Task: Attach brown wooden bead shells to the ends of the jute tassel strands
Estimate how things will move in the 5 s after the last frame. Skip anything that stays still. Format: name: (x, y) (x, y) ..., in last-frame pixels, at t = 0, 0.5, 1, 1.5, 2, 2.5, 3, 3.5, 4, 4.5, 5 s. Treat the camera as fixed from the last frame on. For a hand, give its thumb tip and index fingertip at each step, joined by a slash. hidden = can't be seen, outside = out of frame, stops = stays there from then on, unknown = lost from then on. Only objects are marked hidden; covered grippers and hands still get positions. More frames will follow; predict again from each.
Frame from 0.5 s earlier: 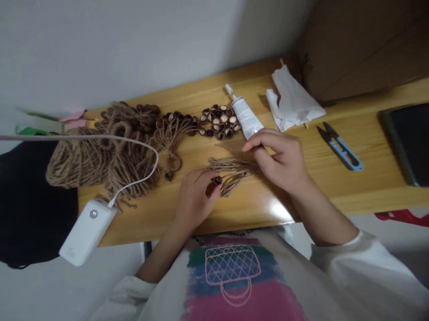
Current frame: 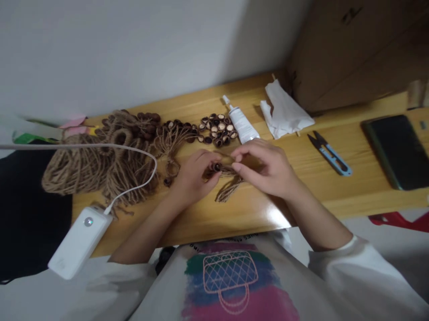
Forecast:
jute tassel with loop: (235, 175) (232, 176) (229, 178) stops
left hand: (218, 171)/(221, 163) (218, 173)/(219, 164) (219, 174)/(220, 167) (227, 179)/(219, 171) (225, 178)/(220, 172) (226, 177)/(221, 169) (230, 179)/(222, 168) (225, 175)/(220, 168) stops
right hand: (235, 165)/(234, 161) (225, 174)/(224, 170) (224, 173)/(221, 172) (224, 174)/(221, 173) (225, 174)/(222, 174) (225, 174)/(224, 174) (227, 170)/(226, 170) (224, 170)/(223, 170) (222, 172)/(220, 172) stops

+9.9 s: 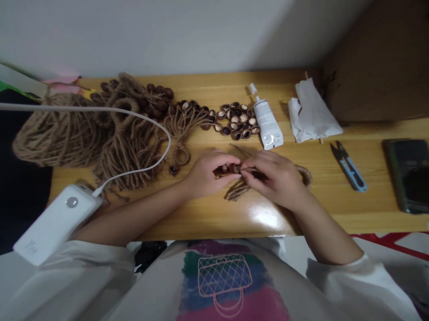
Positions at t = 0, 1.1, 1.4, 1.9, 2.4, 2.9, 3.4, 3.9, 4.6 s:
right hand: (244, 171)/(242, 171) (246, 174)/(243, 169) (246, 176)/(239, 172) (245, 176)/(238, 173) (247, 175)/(238, 170) (247, 175)/(239, 171) (245, 176)/(237, 170) (253, 171)/(246, 166) (243, 176)/(237, 171)

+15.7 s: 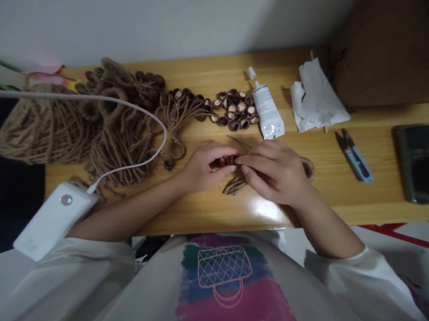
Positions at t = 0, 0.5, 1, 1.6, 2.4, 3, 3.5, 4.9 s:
jute tassel with loop: (246, 172) (245, 172) (245, 173) (245, 173) (256, 168) (256, 165) (260, 166) (250, 166)
right hand: (244, 168)/(235, 165) (240, 170)/(234, 166) (244, 169)/(236, 167) (241, 171)/(234, 167) (269, 141)/(275, 152) (275, 143)/(290, 149) (283, 127)/(291, 129) (236, 138)/(245, 146)

